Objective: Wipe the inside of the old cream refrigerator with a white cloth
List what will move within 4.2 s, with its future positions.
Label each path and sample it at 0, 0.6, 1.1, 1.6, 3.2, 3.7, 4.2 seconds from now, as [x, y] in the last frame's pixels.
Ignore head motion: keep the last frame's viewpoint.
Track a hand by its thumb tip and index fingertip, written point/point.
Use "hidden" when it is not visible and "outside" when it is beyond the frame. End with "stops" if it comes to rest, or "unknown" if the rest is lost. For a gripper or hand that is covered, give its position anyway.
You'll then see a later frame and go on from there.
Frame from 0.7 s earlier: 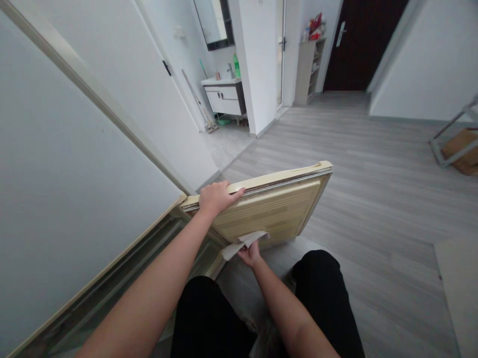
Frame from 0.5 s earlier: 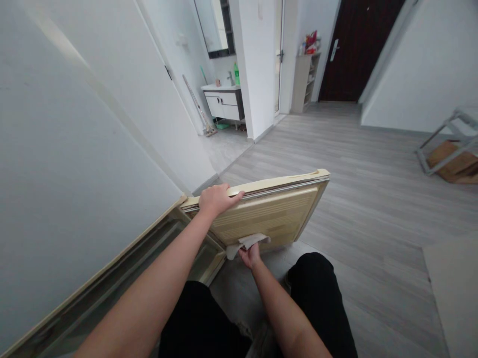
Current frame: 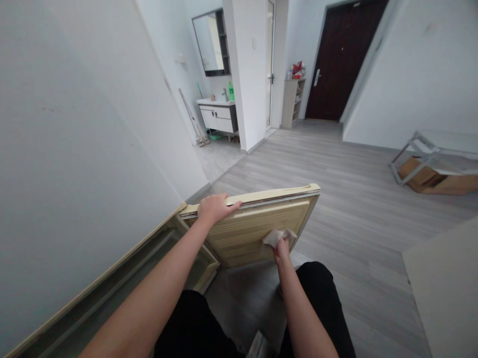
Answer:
cream lower refrigerator door: [252, 227] [252, 232] [255, 235] [248, 243] [268, 247] [265, 272] hidden
white cloth: [278, 238] [288, 238] [226, 234] [258, 240] [328, 285] outside hidden
plastic pack of wipes: [258, 346] [258, 346] [258, 346] hidden outside outside outside
left hand: [241, 202]/[226, 203] [241, 206]/[226, 206] [240, 205]/[226, 204] [239, 207]/[226, 206] outside outside outside
right hand: [275, 232]/[276, 231] [294, 229]/[295, 228] [220, 241]/[223, 236] [272, 245]/[272, 242] [333, 258]/[322, 240] [309, 340]/[309, 322] unknown

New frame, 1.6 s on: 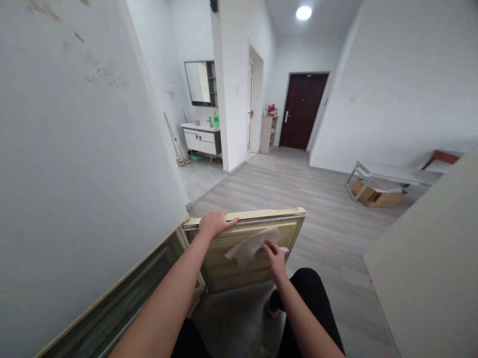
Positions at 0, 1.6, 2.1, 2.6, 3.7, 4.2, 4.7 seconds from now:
cream lower refrigerator door: [245, 249] [260, 253] [259, 274] hidden [235, 328] outside outside
white cloth: [252, 246] [310, 276] outside hidden hidden outside outside
left hand: [237, 217]/[224, 218] outside outside outside outside outside outside
right hand: [265, 248]/[264, 246] [311, 251]/[302, 242] [300, 325]/[299, 313] unknown

